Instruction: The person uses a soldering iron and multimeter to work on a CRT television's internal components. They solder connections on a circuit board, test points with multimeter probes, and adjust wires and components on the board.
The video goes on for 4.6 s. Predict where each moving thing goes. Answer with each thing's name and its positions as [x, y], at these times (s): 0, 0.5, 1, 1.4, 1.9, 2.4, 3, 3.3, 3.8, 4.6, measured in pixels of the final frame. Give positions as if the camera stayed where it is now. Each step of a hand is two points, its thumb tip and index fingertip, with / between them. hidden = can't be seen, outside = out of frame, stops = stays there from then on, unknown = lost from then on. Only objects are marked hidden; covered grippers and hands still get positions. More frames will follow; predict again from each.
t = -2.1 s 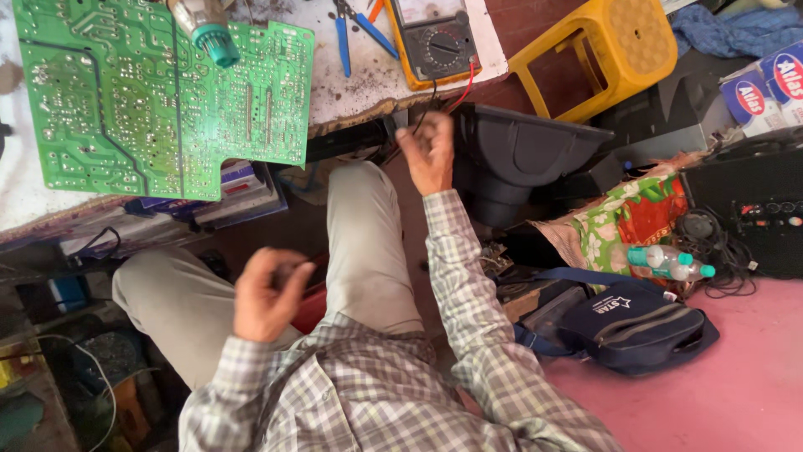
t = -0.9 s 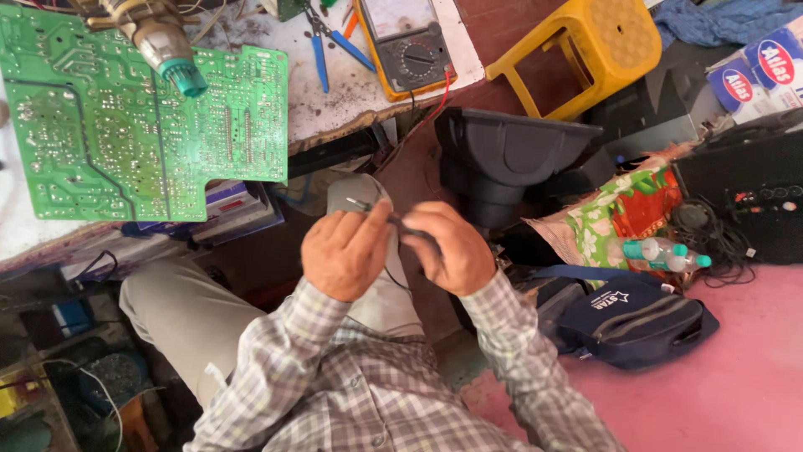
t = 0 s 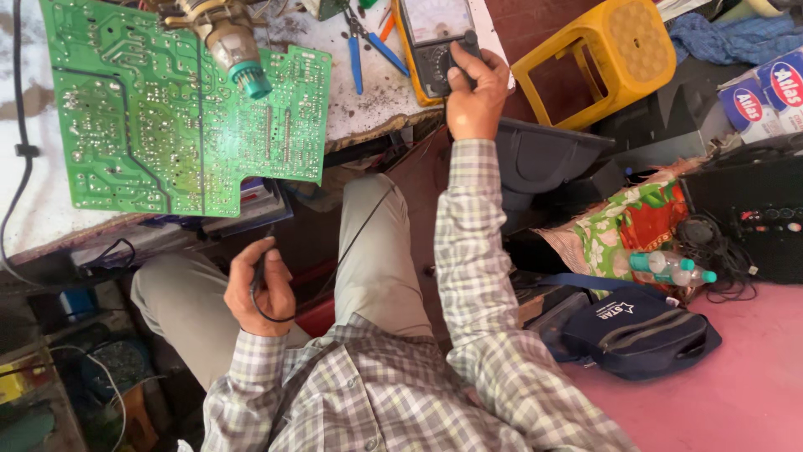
black multimeter probe: [261, 262] [141, 269] [95, 252] [170, 241] [138, 242] [94, 222] [99, 220] [96, 220] [116, 205] [130, 205]
red multimeter probe: hidden hidden hidden [493, 250] [470, 140] [191, 196] [169, 184] [155, 177] [256, 138] [252, 145]
left hand: [271, 253]/[266, 241] [147, 260]/[134, 251] [110, 234]/[91, 224] [177, 232]/[156, 223] [145, 225]/[123, 224] [104, 207]/[78, 200] [103, 213]/[95, 203] [110, 217]/[100, 201] [127, 191]/[97, 179] [141, 192]/[112, 180]
right hand: [450, 72]/[456, 48] [490, 119]/[507, 105] [419, 206]/[421, 204] [480, 224]/[484, 229] [478, 148]/[482, 141] [198, 207]/[192, 199] [185, 200]/[167, 186] [182, 200]/[165, 180] [260, 147]/[256, 134] [252, 153]/[255, 142]

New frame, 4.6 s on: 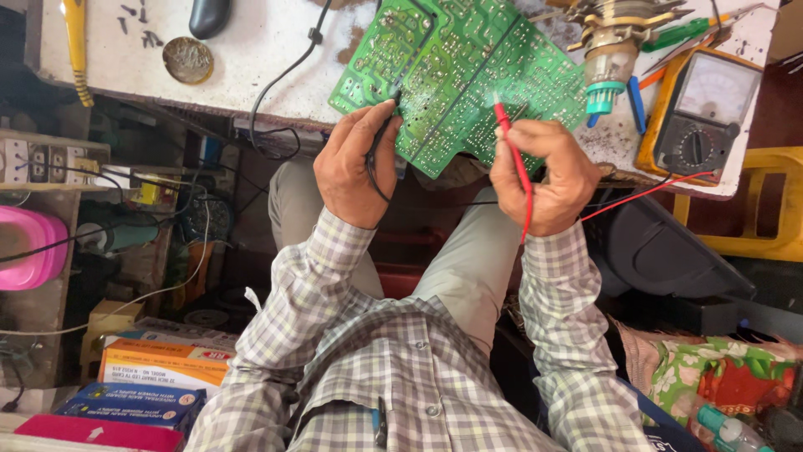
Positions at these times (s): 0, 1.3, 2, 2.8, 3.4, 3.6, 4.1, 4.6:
black multimeter probe: [381, 128] [389, 90] [393, 79] [387, 76] [383, 73] [382, 73] [391, 74] [394, 77]
red multimeter probe: [508, 133] [497, 137] [470, 116] [464, 109] [459, 101] [507, 125] [720, 156] [709, 160]
left hand: [393, 121]/[386, 102] [403, 88]/[403, 67] [408, 74]/[407, 60] [396, 77]/[399, 68] [381, 92]/[387, 79] [385, 91]/[391, 76] [391, 90]/[400, 74] [407, 76]/[408, 68]
right hand: [499, 137]/[518, 133] [491, 136]/[506, 137] [462, 116]/[473, 110] [450, 111]/[463, 104] [444, 108]/[457, 98] [500, 137]/[517, 127] [690, 141]/[710, 138] [693, 151]/[708, 157]

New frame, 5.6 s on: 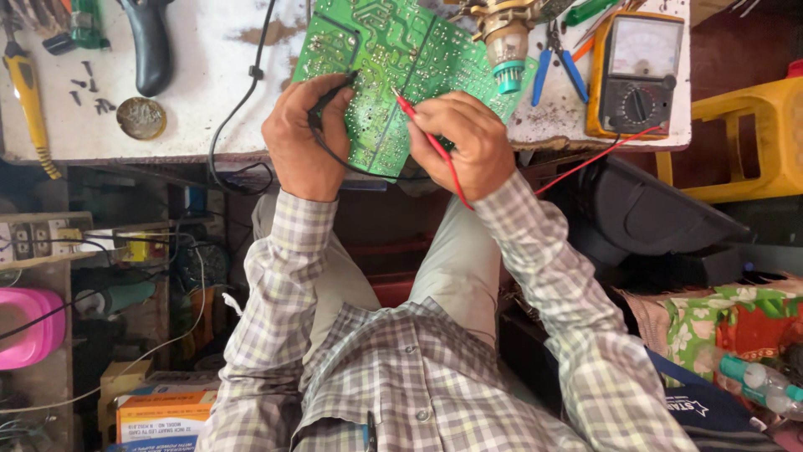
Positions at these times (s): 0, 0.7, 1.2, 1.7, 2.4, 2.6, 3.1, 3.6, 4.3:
red multimeter probe: [420, 123] [400, 112] [395, 106] [395, 107] [397, 109] [410, 115] [437, 91] stops
right hand: [412, 126]/[423, 120] [389, 118]/[396, 109] [384, 115]/[396, 112] [385, 116]/[395, 111] [386, 117]/[395, 109] [404, 120]/[408, 110] [428, 86]/[446, 91] [423, 91]/[438, 84] [421, 90]/[441, 93]

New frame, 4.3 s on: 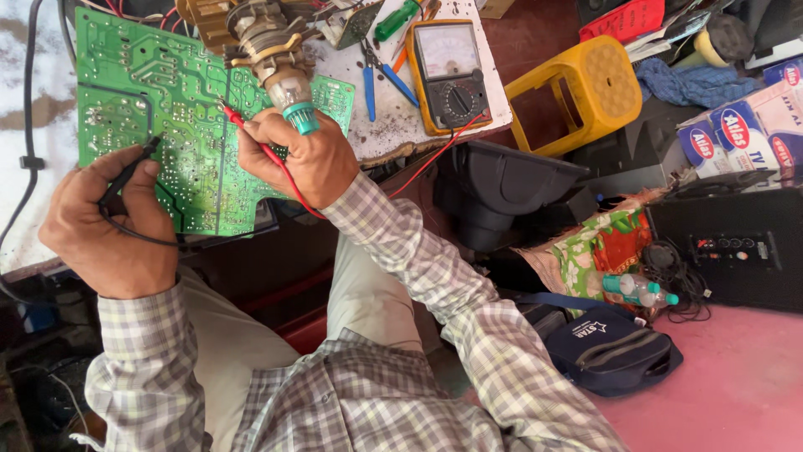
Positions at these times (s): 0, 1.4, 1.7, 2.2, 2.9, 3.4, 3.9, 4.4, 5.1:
red multimeter probe: [252, 134] [312, 152] [285, 141] [284, 143] [280, 143] [294, 130] [284, 135] stops
right hand: [240, 139]/[261, 138] [311, 155]/[315, 146] [275, 138]/[287, 135] [268, 144]/[280, 140] [269, 144]/[283, 142] [284, 131]/[290, 122] [271, 139]/[278, 128] [267, 142]/[276, 132] [268, 142]/[272, 131]

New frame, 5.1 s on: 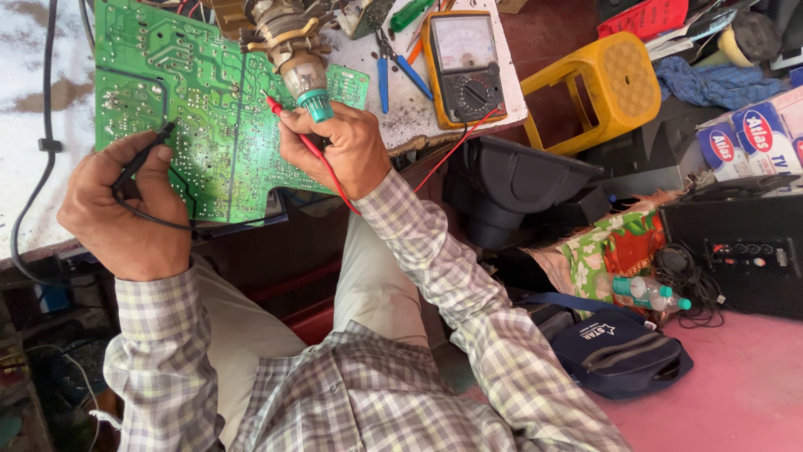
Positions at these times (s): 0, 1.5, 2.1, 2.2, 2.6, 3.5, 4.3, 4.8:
black multimeter probe: [143, 154] [146, 155] [146, 154] [146, 154] [145, 154] [145, 154] [142, 153] [213, 240]
red multimeter probe: [292, 124] [296, 124] [296, 123] [295, 123] [294, 123] [294, 123] [292, 125] [435, 168]
left hand: [155, 156]/[152, 148] [156, 151]/[147, 140] [156, 148]/[145, 138] [157, 149]/[145, 138] [157, 149]/[145, 138] [157, 147]/[147, 139] [156, 148]/[149, 140] [218, 244]/[208, 227]
right hand: [281, 131]/[285, 120] [286, 125]/[290, 119] [285, 125]/[291, 119] [285, 125]/[291, 119] [285, 125]/[290, 119] [282, 125]/[291, 122] [280, 133]/[287, 123] [419, 180]/[425, 171]

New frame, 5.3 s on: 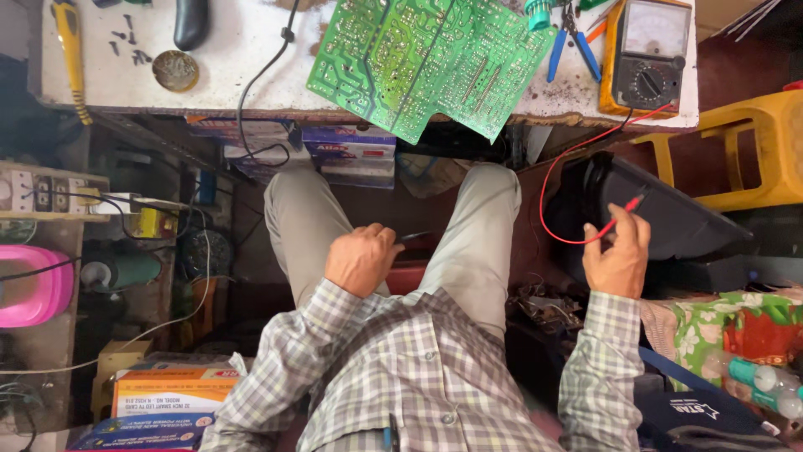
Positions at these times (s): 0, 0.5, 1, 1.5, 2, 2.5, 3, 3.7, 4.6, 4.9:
black multimeter probe: [404, 239] [439, 253] [487, 233] hidden hidden hidden hidden hidden hidden hidden
red multimeter probe: [620, 215] [609, 227] [520, 225] hidden hidden hidden hidden hidden hidden hidden
green circuit board: [427, 53] [427, 53] [427, 53] [427, 53] [427, 53] [427, 53] [427, 53] [429, 41] [351, 42] [343, 33]
left hand: [401, 246]/[385, 245] [447, 262]/[434, 256] [454, 236]/[446, 225] [83, 184]/[73, 192] unknown
right hand: [588, 228]/[609, 207] [589, 254]/[595, 220] [522, 238]/[523, 232] [544, 233]/[553, 221] [532, 244]/[540, 235] [528, 252]/[534, 244] [526, 224]/[528, 217] [490, 133]/[513, 115] [322, 132]/[362, 89] [324, 129]/[361, 88]

